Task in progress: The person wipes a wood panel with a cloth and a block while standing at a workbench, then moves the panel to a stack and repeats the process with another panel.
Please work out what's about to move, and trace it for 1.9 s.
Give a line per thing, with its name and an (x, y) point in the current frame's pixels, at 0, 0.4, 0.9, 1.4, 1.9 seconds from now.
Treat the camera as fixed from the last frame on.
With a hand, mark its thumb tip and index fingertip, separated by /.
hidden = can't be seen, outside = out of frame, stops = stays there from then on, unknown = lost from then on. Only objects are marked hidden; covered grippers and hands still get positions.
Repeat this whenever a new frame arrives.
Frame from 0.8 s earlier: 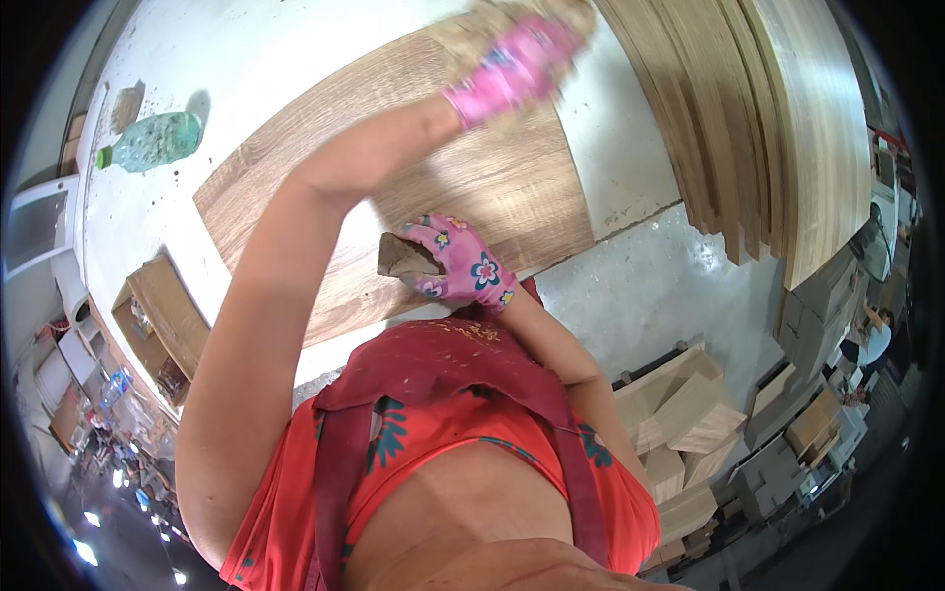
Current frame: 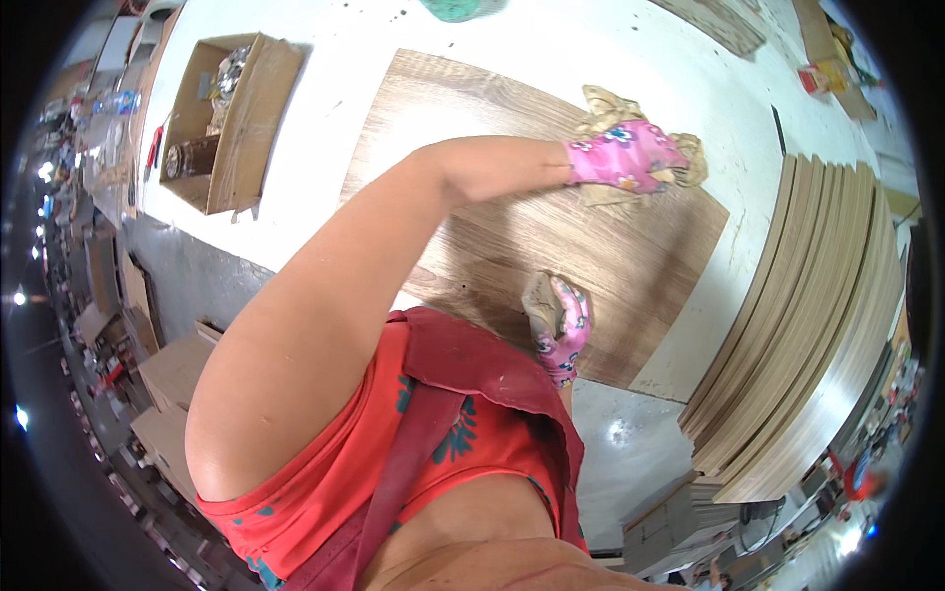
beige wiping cloth: (638, 145) (396, 105) (339, 201) (314, 303) (363, 230)
brown sanding block: (542, 306) (553, 312) (570, 307) (589, 305) (690, 290)
left hand: (660, 183)/(682, 162) (420, 118)/(428, 85) (359, 199)/(339, 164) (312, 301)/(307, 279) (367, 226)/(337, 193)
right hand: (535, 318)/(557, 282) (548, 326)/(572, 292) (562, 304)/(584, 281) (594, 304)/(608, 282) (694, 284)/(709, 279)

